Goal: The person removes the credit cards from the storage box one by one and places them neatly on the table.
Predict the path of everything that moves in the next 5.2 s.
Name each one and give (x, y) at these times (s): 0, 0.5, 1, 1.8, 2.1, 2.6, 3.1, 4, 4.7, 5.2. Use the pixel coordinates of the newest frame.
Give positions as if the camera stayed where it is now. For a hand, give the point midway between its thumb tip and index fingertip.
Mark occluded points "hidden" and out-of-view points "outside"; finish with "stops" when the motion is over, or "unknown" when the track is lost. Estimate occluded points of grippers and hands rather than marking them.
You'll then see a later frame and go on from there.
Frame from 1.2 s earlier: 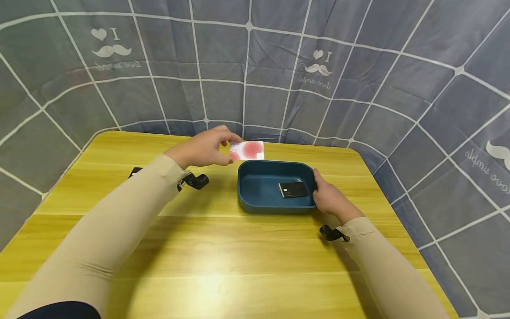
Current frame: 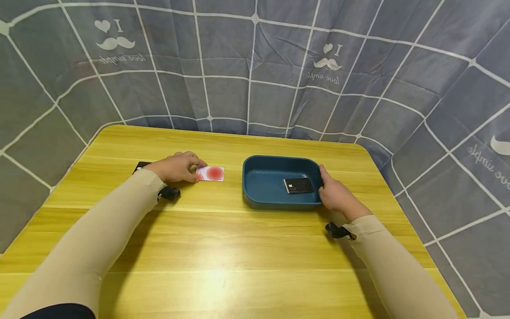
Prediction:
white card with red circles: (210, 174) (210, 174) (208, 174) (211, 185) (212, 185) (215, 189) (221, 192) stops
left hand: (199, 174) (199, 173) (197, 173) (198, 182) (198, 182) (199, 182) (201, 153) (284, 145) unknown

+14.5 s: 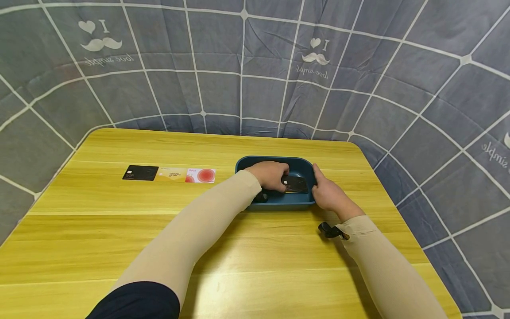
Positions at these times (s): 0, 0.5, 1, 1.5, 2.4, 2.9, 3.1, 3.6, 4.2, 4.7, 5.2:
plain black chip card: (294, 184) (294, 184) (295, 182) (297, 179) (297, 176) (291, 165) (286, 157) (240, 144) (138, 182) (128, 191) (129, 192)
left hand: (285, 183) (285, 183) (286, 182) (287, 179) (289, 173) (282, 163) (275, 157) (225, 145) (121, 179) (113, 190) (114, 191)

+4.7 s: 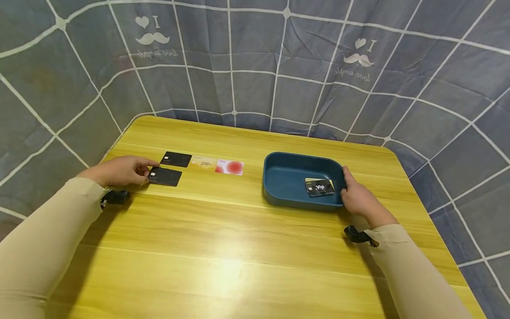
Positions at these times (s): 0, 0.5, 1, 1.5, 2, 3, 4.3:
left hand: (152, 173) (152, 175) (156, 175) (157, 172) (157, 171) (161, 159) (321, 164)

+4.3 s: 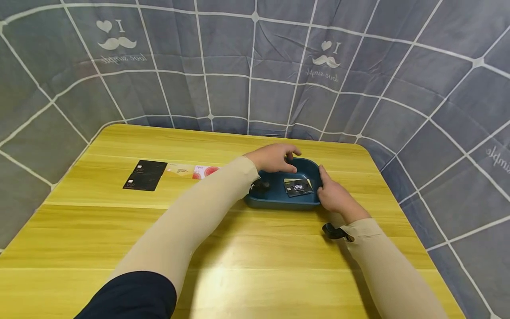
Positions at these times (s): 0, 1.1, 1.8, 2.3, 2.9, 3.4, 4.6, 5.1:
black VIP card: (298, 188) (302, 190) (302, 190) (303, 188) (304, 186) (305, 185) (305, 176) (295, 160)
left hand: (297, 163) (297, 191) (296, 191) (297, 189) (298, 187) (298, 186) (298, 175) (285, 158)

